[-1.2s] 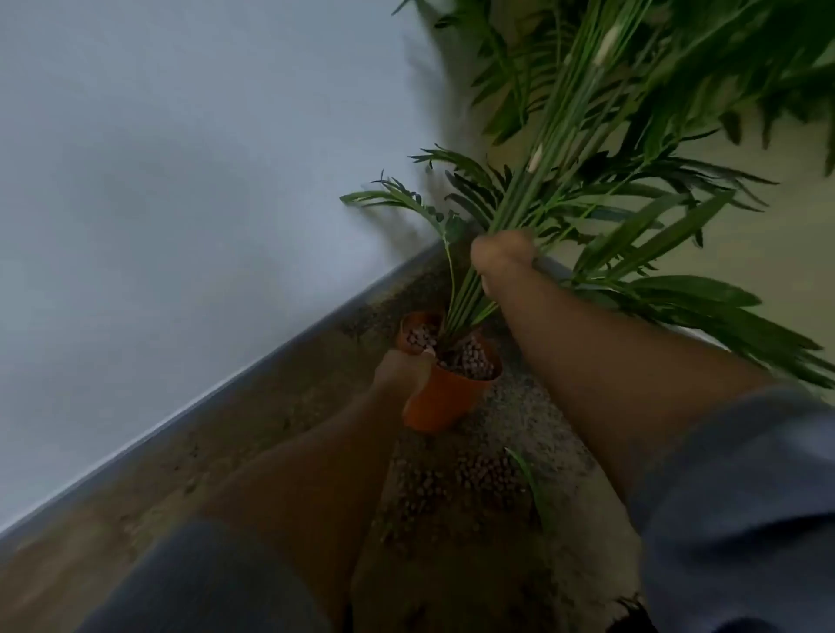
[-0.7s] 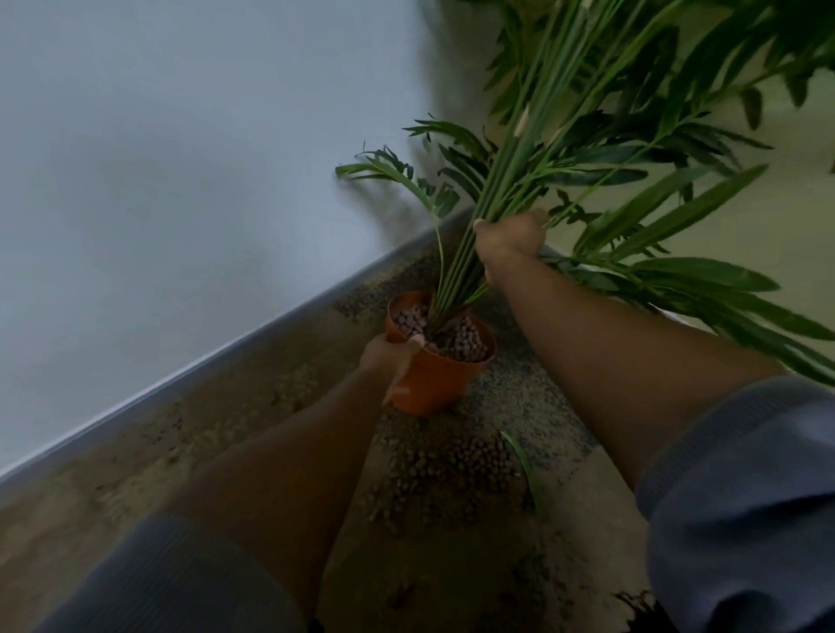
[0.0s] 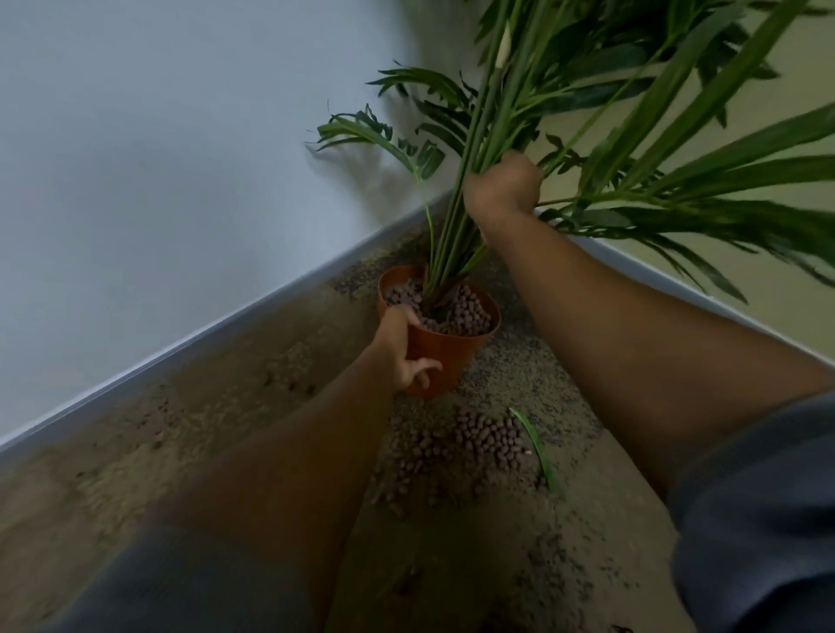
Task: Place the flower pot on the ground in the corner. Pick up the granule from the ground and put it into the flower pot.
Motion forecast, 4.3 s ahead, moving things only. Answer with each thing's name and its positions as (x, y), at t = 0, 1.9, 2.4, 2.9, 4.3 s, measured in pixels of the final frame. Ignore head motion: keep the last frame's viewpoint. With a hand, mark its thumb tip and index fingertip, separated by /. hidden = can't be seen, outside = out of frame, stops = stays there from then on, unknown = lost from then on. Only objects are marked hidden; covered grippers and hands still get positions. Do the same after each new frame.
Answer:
right hand: (478, 173)/(488, 169) (397, 254)/(426, 223) (299, 353)/(320, 334) (322, 382)/(330, 363) (340, 439)/(338, 430)

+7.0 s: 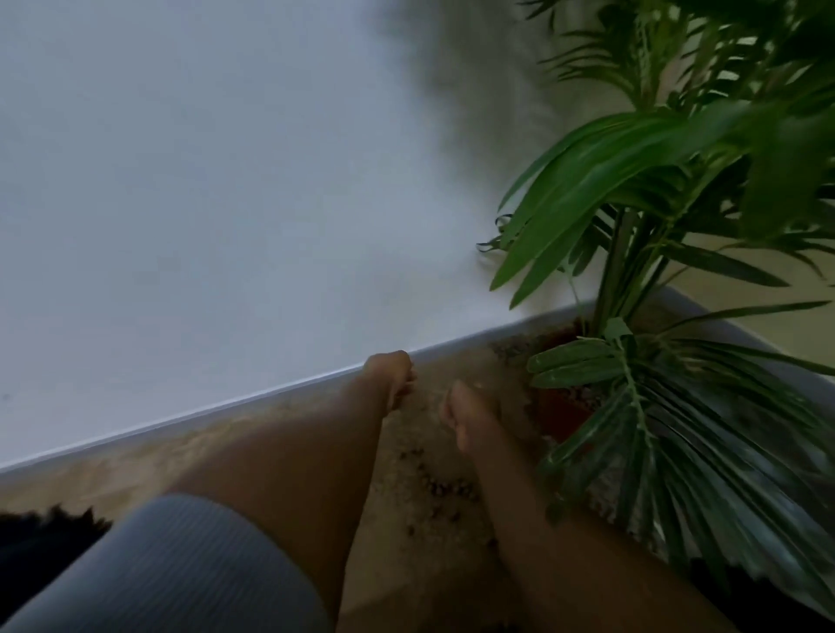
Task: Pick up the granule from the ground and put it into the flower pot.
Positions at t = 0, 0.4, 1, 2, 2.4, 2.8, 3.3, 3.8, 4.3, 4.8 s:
handful of brown clay granules: hidden hidden hidden (433, 451) (499, 422) (573, 385) hidden hidden hidden hidden

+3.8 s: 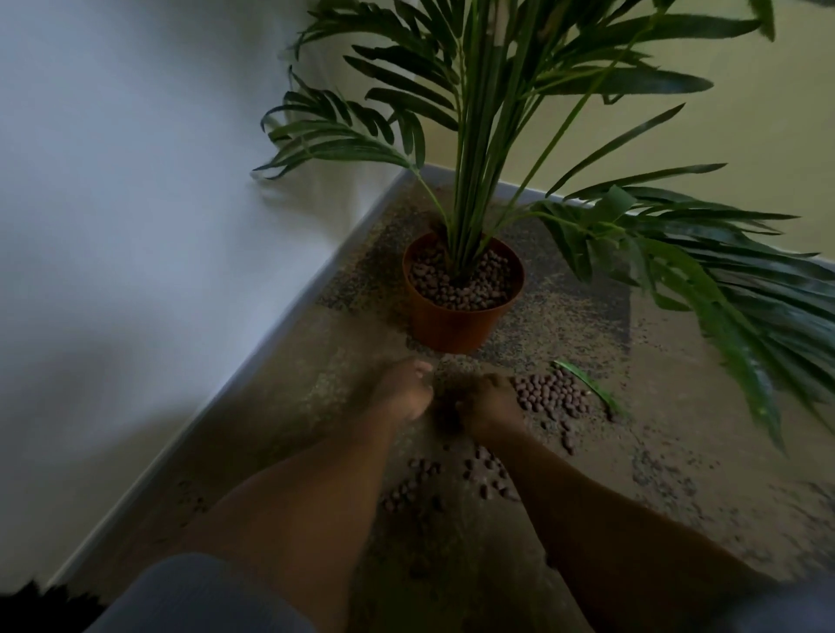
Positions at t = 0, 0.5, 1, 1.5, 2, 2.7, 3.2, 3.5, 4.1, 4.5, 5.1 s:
handful of brown clay granules: (482, 438) (475, 437) (468, 437) (463, 454) (484, 401) (488, 291) hidden hidden hidden hidden hidden
handful of brown clay granules: hidden hidden hidden hidden (408, 383) (435, 283) hidden hidden hidden hidden hidden
left hand: (428, 385)/(433, 366) (446, 399)/(454, 389) (454, 448)/(457, 442) (444, 453)/(445, 454) (401, 363)/(410, 361) (428, 268)/(450, 276) (415, 344)/(424, 340) (411, 455)/(410, 428) (396, 511)/(397, 480) (388, 480)/(401, 481) (396, 455)/(401, 444)
right hand: (462, 401)/(469, 386) (460, 411)/(461, 392) (457, 440)/(459, 419) (470, 442)/(463, 436) (481, 379)/(472, 383) (506, 280)/(477, 270) (463, 352)/(458, 346) (437, 466)/(427, 449) (413, 491)/(399, 451) (412, 480)/(406, 448) (431, 457)/(424, 454)

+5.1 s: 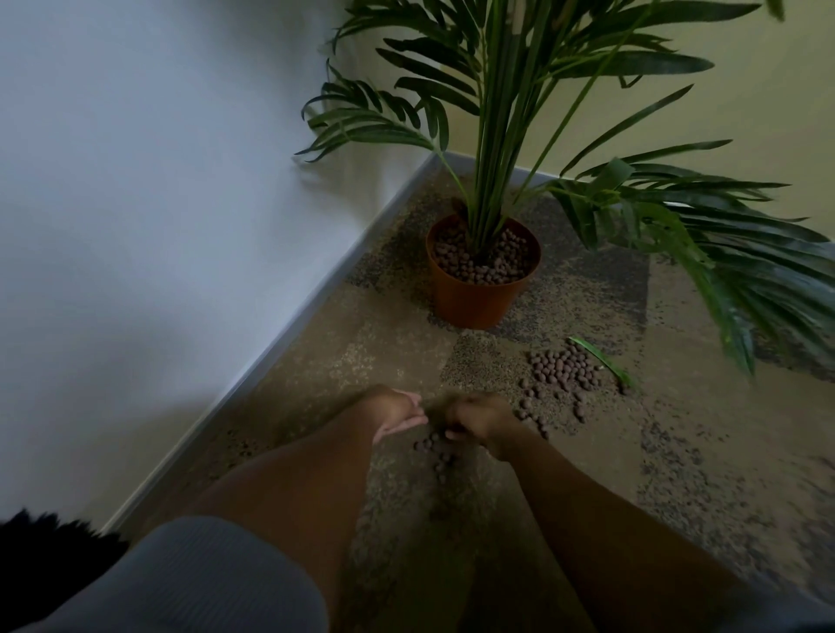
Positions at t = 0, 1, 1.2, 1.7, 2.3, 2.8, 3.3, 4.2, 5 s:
handful of brown clay granules: hidden hidden hidden (437, 454) (441, 457) (444, 459) (440, 457) (452, 446) (444, 462)
left hand: (417, 415)/(422, 406) (439, 237)/(457, 232) (453, 236)/(469, 239) (421, 286)/(437, 280) (422, 433)/(433, 415) (422, 475)/(435, 435) (422, 473)/(433, 453) (445, 449)/(450, 438) (433, 414)/(440, 412)
right hand: (449, 416)/(443, 414) (522, 259)/(497, 252) (533, 244)/(494, 235) (481, 300)/(474, 301) (441, 481)/(445, 447) (436, 466)/(434, 453) (431, 463)/(430, 445) (453, 461)/(446, 445) (439, 470)/(435, 463)

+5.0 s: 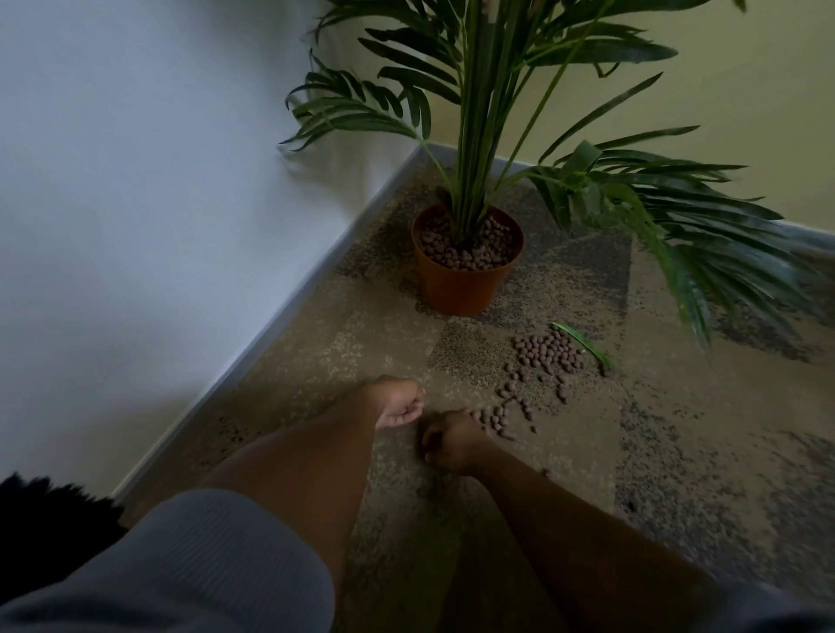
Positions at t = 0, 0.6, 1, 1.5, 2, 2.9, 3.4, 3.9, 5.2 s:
handful of brown clay granules: (431, 441) (476, 343) (497, 250) hidden hidden hidden hidden hidden hidden
left hand: (420, 397)/(427, 396) (405, 302)/(417, 294) (430, 237)/(446, 225) (430, 263)/(442, 256) (465, 360)/(465, 353) (473, 429)/(477, 413) (459, 422)/(456, 410) (455, 406)/(455, 413) (452, 222)/(474, 224)
right hand: (426, 450)/(423, 444) (471, 330)/(467, 324) (515, 240)/(496, 237) (498, 272)/(490, 263) (482, 371)/(479, 385) (480, 420)/(478, 408) (481, 407)/(474, 405) (487, 409)/(480, 403) (519, 233)/(489, 230)

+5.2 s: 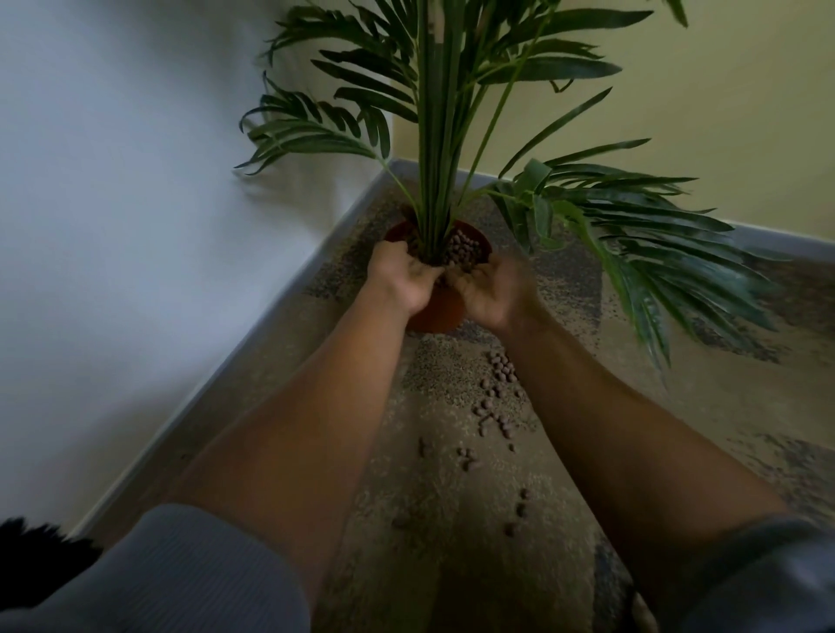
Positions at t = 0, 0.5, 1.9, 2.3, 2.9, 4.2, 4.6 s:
left hand: (414, 240)/(438, 241) (416, 299)/(432, 299) (432, 447)/(433, 442) (446, 398)/(454, 404) (407, 262)/(432, 260) (481, 412)/(484, 409) (528, 526)/(530, 480)
right hand: (483, 249)/(453, 247) (478, 284)/(461, 282) (453, 450)/(455, 443) (480, 392)/(475, 391) (486, 283)/(475, 276) (494, 404)/(484, 408) (526, 438)/(528, 457)

